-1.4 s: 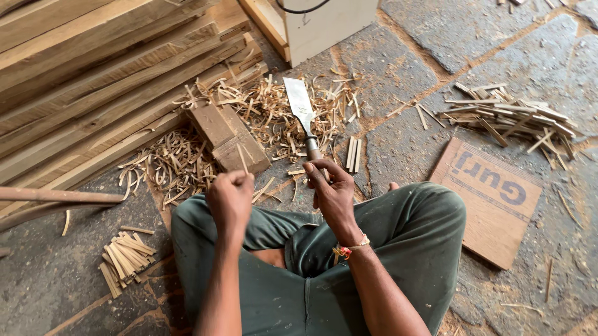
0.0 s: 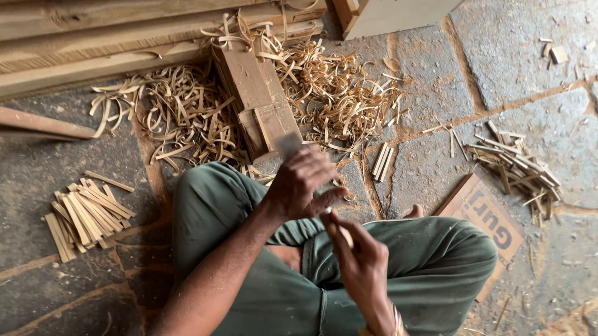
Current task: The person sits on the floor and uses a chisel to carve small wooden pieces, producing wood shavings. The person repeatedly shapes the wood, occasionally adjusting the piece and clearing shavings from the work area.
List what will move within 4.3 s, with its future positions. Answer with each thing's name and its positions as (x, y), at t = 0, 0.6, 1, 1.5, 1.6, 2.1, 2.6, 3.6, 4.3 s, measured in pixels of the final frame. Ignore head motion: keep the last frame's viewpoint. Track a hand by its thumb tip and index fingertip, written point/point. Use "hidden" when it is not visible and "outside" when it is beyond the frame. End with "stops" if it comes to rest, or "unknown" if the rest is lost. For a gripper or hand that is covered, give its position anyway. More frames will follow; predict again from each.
wide chisel with wooden handle: (315, 189) (307, 196) (299, 188) (284, 151) (284, 154) (313, 158) (291, 163) stops
thin wooden strip: (263, 128) (263, 128) (263, 128) (260, 122) (260, 121) (258, 116) (270, 129) hidden (36, 208)
left hand: (343, 198)/(333, 177) (342, 200)/(326, 190) (332, 182)/(329, 154) (321, 131)/(318, 107) (306, 113)/(301, 102) (264, 122)/(255, 123) (265, 132)/(265, 126) (308, 192)/(310, 186) (42, 214)/(36, 210)
right hand: (334, 229)/(333, 213) (324, 238)/(321, 228) (314, 222)/(313, 219) (293, 180)/(294, 181) (293, 180)/(293, 177) (323, 189)/(323, 180) (301, 197)/(303, 188) (294, 203)/(306, 185) (293, 201)/(307, 182)

